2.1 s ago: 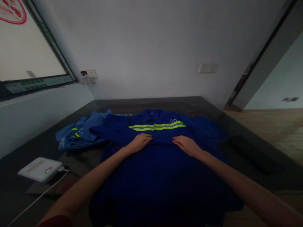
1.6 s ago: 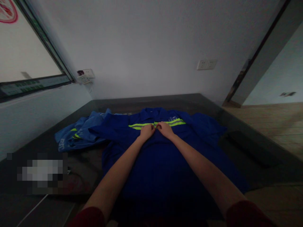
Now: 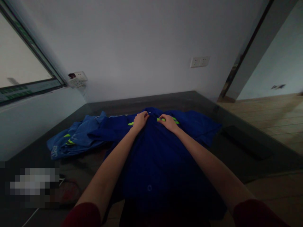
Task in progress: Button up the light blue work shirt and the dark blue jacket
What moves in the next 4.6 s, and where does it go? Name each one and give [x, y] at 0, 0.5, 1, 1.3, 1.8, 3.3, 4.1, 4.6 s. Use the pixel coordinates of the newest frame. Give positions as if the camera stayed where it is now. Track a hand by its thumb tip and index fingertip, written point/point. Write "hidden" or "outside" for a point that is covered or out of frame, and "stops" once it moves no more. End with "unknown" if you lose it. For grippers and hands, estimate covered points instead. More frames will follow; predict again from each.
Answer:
left hand: [149, 116]/[149, 117] [151, 127]/[152, 125] [150, 131]/[154, 129] [156, 131]/[157, 131] [155, 128]/[155, 129] stops
right hand: [158, 121]/[159, 120] [159, 123]/[159, 125] [158, 127]/[158, 124] [158, 127]/[158, 125] [157, 125]/[157, 125] stops

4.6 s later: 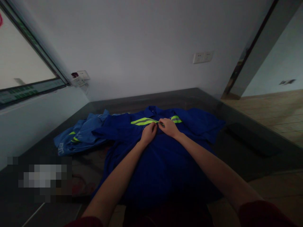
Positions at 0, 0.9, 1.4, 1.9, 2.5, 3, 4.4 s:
left hand: [156, 126]/[157, 128] [151, 121]/[152, 123] [158, 130]/[156, 130] [153, 130]/[151, 130] [155, 124]/[153, 123] [153, 128]/[154, 127] [155, 129]/[156, 132]
right hand: [159, 124]/[159, 125] [162, 119]/[162, 121] [168, 115]/[167, 117] [168, 116]/[163, 113] [163, 122]/[159, 119] [156, 130]/[154, 126] [159, 130]/[158, 130]

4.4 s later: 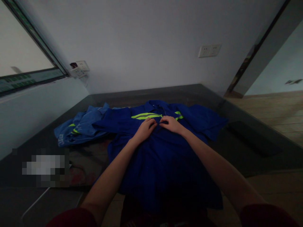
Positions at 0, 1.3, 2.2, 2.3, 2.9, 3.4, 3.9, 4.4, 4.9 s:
left hand: [156, 124]/[156, 127] [156, 125]/[157, 126] [155, 124]/[156, 123] [155, 124]/[155, 124] [157, 122]/[155, 125] [158, 146]/[154, 148] [152, 141]/[151, 144] [149, 112]/[150, 114] [163, 124]/[164, 125]
right hand: [160, 125]/[159, 125] [159, 124]/[158, 125] [159, 125]/[158, 126] [159, 124]/[158, 125] [167, 115]/[166, 117] [172, 111]/[171, 112] [158, 126]/[152, 124] [161, 115]/[162, 118] [164, 123]/[164, 124]

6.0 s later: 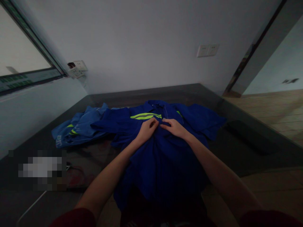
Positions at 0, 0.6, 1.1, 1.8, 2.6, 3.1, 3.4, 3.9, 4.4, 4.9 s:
left hand: [158, 123]/[158, 127] [159, 124]/[157, 128] [159, 125]/[157, 129] [160, 126]/[159, 129] [156, 120]/[156, 124] [161, 132]/[160, 134] [158, 129]/[159, 129] [160, 125]/[158, 127] [159, 123]/[157, 122] [152, 119]/[152, 121]
right hand: [160, 125]/[160, 126] [161, 121]/[161, 124] [160, 125]/[160, 127] [160, 126]/[162, 128] [172, 112]/[175, 119] [181, 111]/[180, 113] [164, 122]/[159, 121] [163, 127]/[164, 128] [164, 122]/[165, 124] [168, 118]/[169, 120]

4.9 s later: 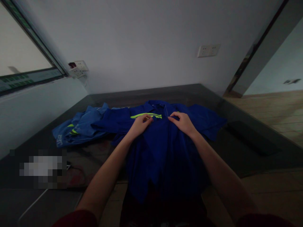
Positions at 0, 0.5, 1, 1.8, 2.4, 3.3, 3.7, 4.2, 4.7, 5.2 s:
left hand: [152, 119]/[152, 121] [162, 126]/[161, 130] [161, 124]/[160, 129] [160, 126]/[158, 129] [160, 125]/[160, 130] [162, 127]/[159, 130] [161, 128]/[161, 130] [157, 119]/[157, 122] [162, 127]/[160, 130] [160, 127]/[158, 127]
right hand: [168, 118]/[169, 120] [163, 121]/[164, 125] [162, 123]/[163, 126] [163, 123]/[163, 126] [162, 125]/[163, 126] [162, 126]/[163, 129] [160, 127]/[162, 129] [168, 117]/[168, 122] [178, 111]/[178, 116] [167, 118]/[164, 115]

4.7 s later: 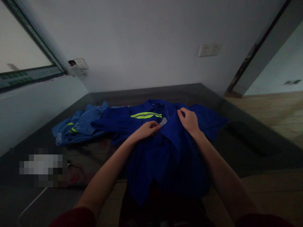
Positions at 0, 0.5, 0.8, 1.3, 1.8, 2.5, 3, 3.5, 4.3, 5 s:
dark blue jacket with reflective stripes: [163, 144] [163, 144] [163, 145] [163, 144] [163, 145] [163, 144] [163, 145] [163, 145] [163, 144] [166, 139]
left hand: [162, 126]/[160, 129] [159, 126]/[158, 126] [160, 123]/[158, 124] [158, 119]/[157, 122] [159, 121]/[160, 129] [160, 121]/[159, 127] [159, 123]/[156, 129] [162, 123]/[158, 124] [161, 121]/[158, 125] [164, 135]/[163, 130]
right hand: [178, 111]/[178, 116] [167, 117]/[164, 114] [159, 126]/[161, 122] [161, 124]/[161, 126] [162, 121]/[162, 125] [162, 121]/[163, 125] [161, 124]/[161, 127] [163, 122]/[163, 125] [164, 119]/[164, 123] [225, 100]/[215, 103]

